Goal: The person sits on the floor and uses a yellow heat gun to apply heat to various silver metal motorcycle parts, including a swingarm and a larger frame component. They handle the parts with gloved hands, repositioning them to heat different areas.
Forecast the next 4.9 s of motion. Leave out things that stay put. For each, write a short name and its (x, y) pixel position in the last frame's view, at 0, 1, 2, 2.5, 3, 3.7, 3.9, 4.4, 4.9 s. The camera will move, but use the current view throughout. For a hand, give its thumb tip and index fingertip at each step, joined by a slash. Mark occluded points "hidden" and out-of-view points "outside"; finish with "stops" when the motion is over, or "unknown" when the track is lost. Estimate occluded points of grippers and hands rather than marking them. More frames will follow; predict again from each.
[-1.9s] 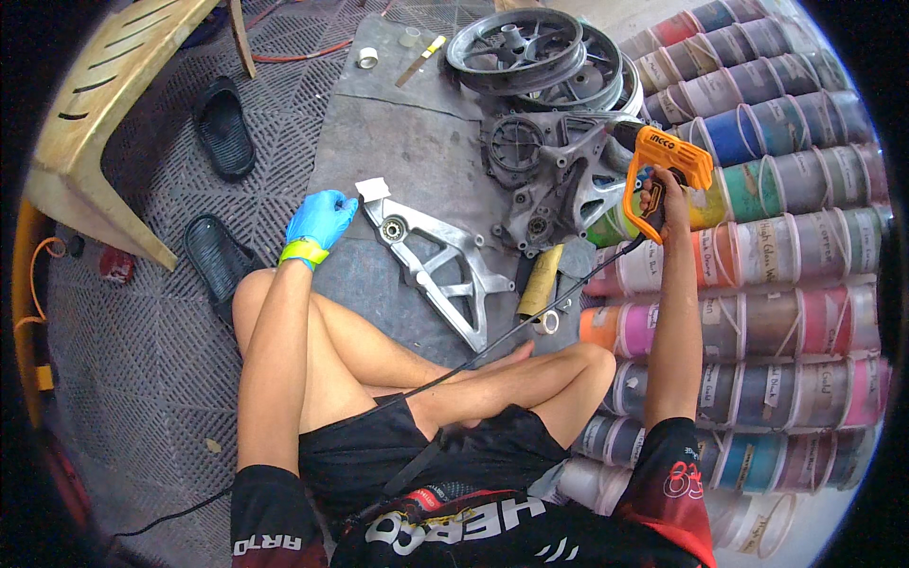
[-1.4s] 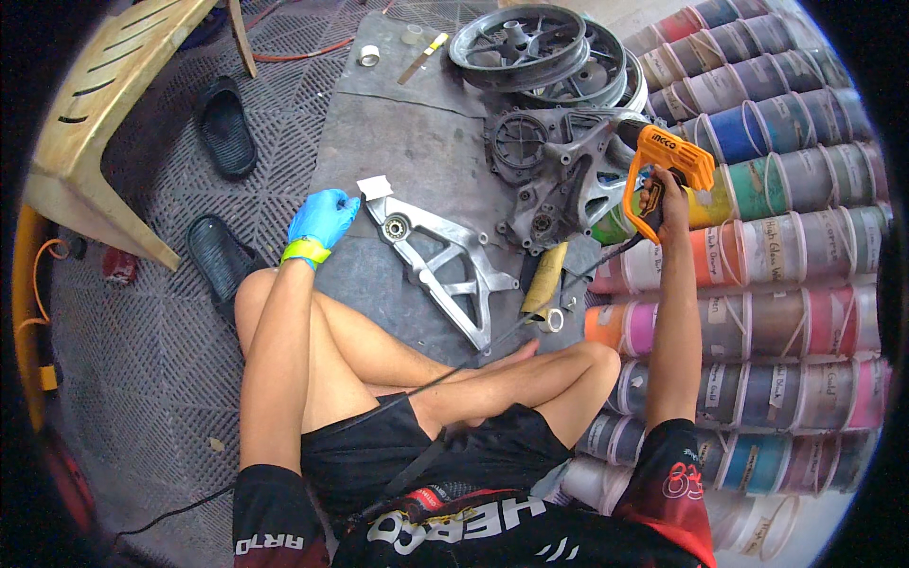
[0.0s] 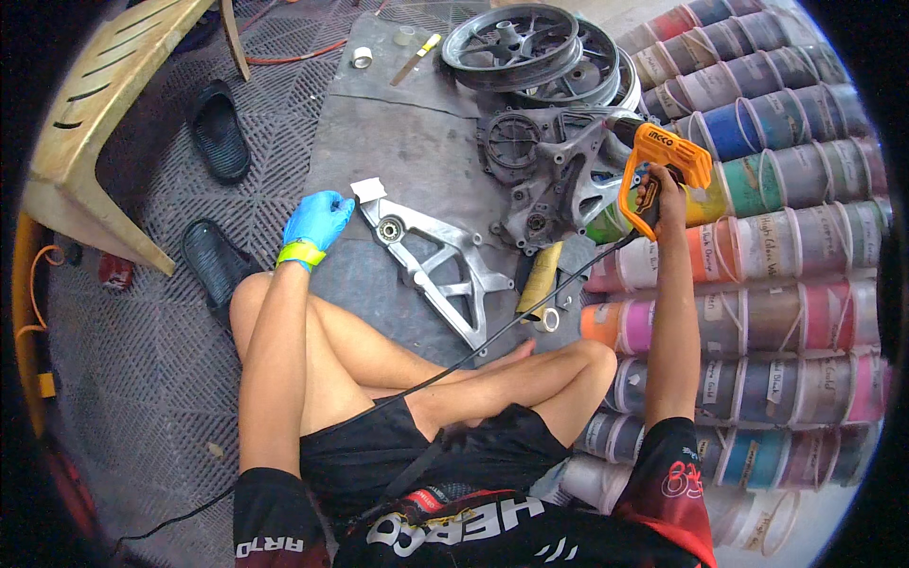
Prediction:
yellow heat gun: (666, 153) (669, 150) (652, 188) (652, 178) stops
right hand: (653, 163)/(650, 170) (651, 160)/(649, 169) (637, 198)/(635, 206) (638, 190)/(637, 198) (634, 195)/(634, 206) (636, 183)/(633, 196) stops

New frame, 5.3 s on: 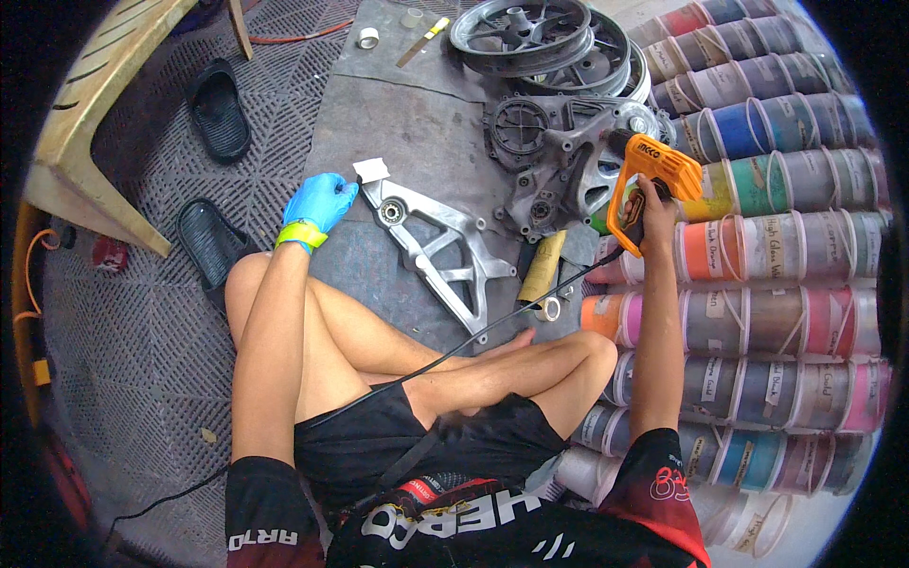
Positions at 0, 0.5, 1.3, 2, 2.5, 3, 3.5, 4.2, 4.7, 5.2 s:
yellow heat gun: (659, 166) (658, 166) (657, 164) (658, 167) (661, 173) (626, 216) (559, 174) (557, 172) (574, 177) (569, 175)
left hand: (355, 185)/(339, 188) (355, 185)/(339, 188) (354, 185)/(339, 188) (354, 185)/(339, 189) (356, 184)/(340, 187) (351, 189)/(340, 190) (312, 303)/(303, 262) (285, 289)/(258, 230) (295, 293)/(263, 221) (290, 289)/(270, 227)
right hand: (642, 175)/(638, 188) (639, 176)/(638, 188) (640, 174)/(640, 184) (642, 175)/(640, 185) (642, 182)/(640, 191) (603, 233)/(603, 242) (537, 228)/(558, 203) (534, 236)/(550, 205) (553, 235)/(565, 205) (547, 235)/(562, 202)

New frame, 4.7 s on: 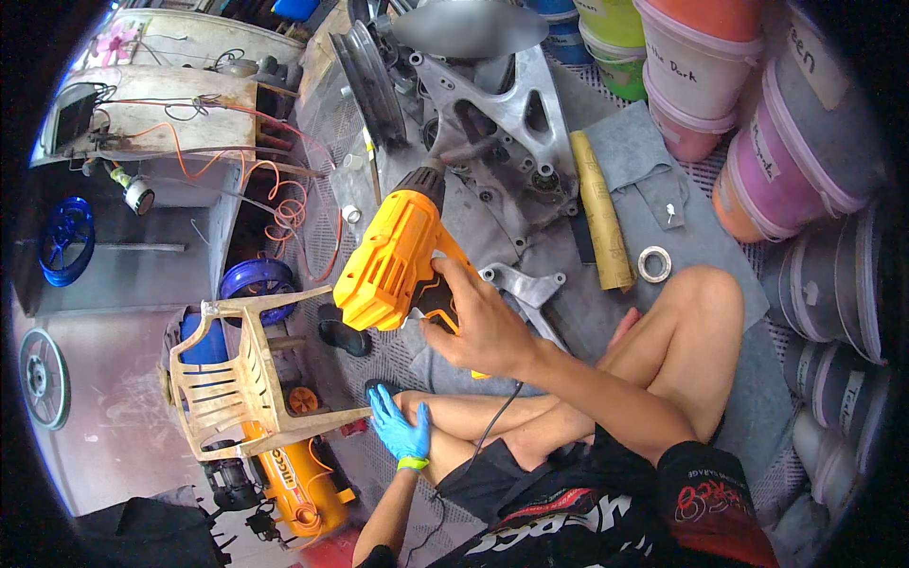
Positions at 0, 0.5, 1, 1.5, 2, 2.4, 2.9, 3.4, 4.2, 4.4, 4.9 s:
yellow heat gun: (395, 257) (394, 258) (393, 256) (392, 258) (394, 255) (392, 263) (381, 276) (382, 272) (395, 267) (395, 261) (398, 257)
left hand: (426, 404)/(377, 387) (421, 404)/(380, 389) (422, 405)/(381, 389) (424, 407)/(388, 389) stops

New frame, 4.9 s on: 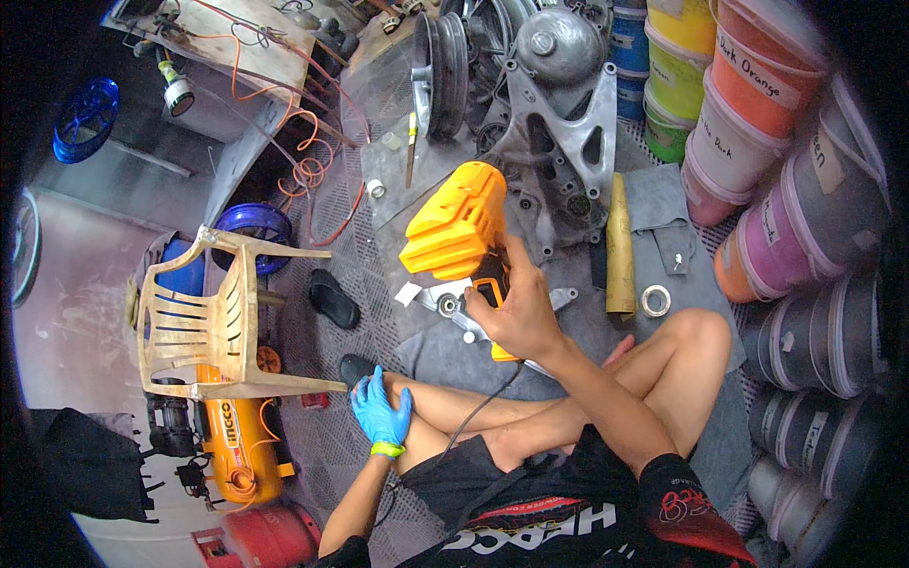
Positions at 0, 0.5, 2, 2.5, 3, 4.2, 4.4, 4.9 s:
yellow heat gun: (459, 223) (459, 225) (474, 221) (480, 219) (471, 221) (472, 228) (479, 221) (529, 193)
left hand: (407, 393)/(377, 368) (407, 394)/(377, 368) (409, 393)/(377, 368) (409, 393)/(377, 367) (409, 393)/(376, 367) (389, 284)/(342, 265) (410, 272)/(355, 246) (411, 339)/(367, 322)
right hand: (474, 289)/(487, 236) (475, 290)/(488, 241) (485, 282)/(497, 243) (487, 283)/(498, 242) (486, 284)/(497, 238) (491, 292)/(496, 243) (494, 282)/(495, 235) (531, 257)/(536, 234)

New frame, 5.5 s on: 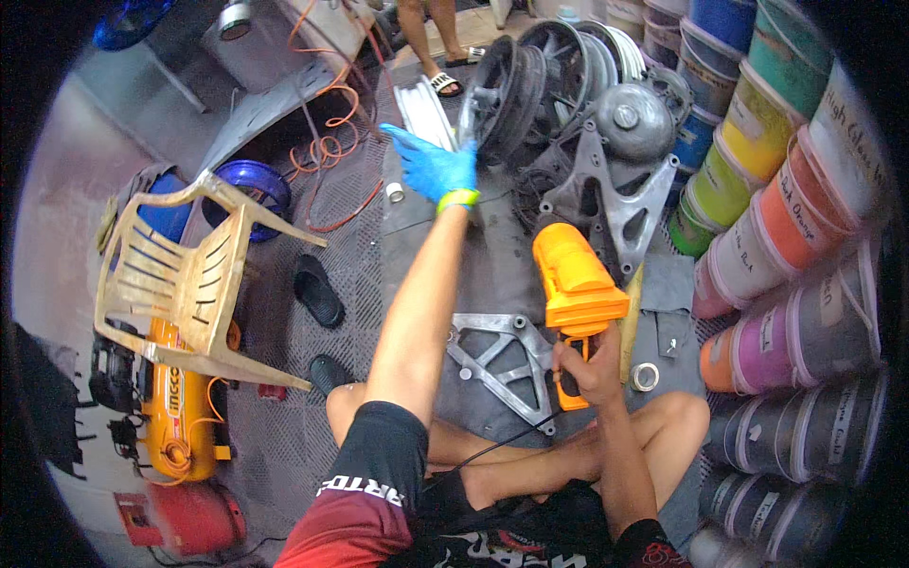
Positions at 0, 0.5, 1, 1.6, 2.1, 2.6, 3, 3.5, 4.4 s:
yellow heat gun: (577, 281) (555, 286) (502, 304) (523, 317) (518, 314) (511, 323) (509, 326) (507, 326) (520, 317)
bright silver wheel rim: (430, 125) (384, 176) (405, 204) (416, 203) (399, 201) (436, 142) (466, 140) (484, 128) (484, 147)
left hand: (470, 142)/(379, 130) (358, 152)/(309, 99) (337, 148)/(385, 99) (361, 130)/(381, 85) (381, 130)/(317, 137) (459, 98)/(397, 57) (494, 104)/(435, 60) (509, 121)/(465, 64) (419, 189)/(374, 152)
right hand: (558, 346)/(569, 313) (540, 347)/(553, 303) (499, 361)/(524, 320) (519, 373)/(542, 335) (518, 371)/(536, 333) (519, 376)/(536, 337) (517, 378)/(535, 340) (514, 379)/(532, 340) (525, 373)/(543, 332)

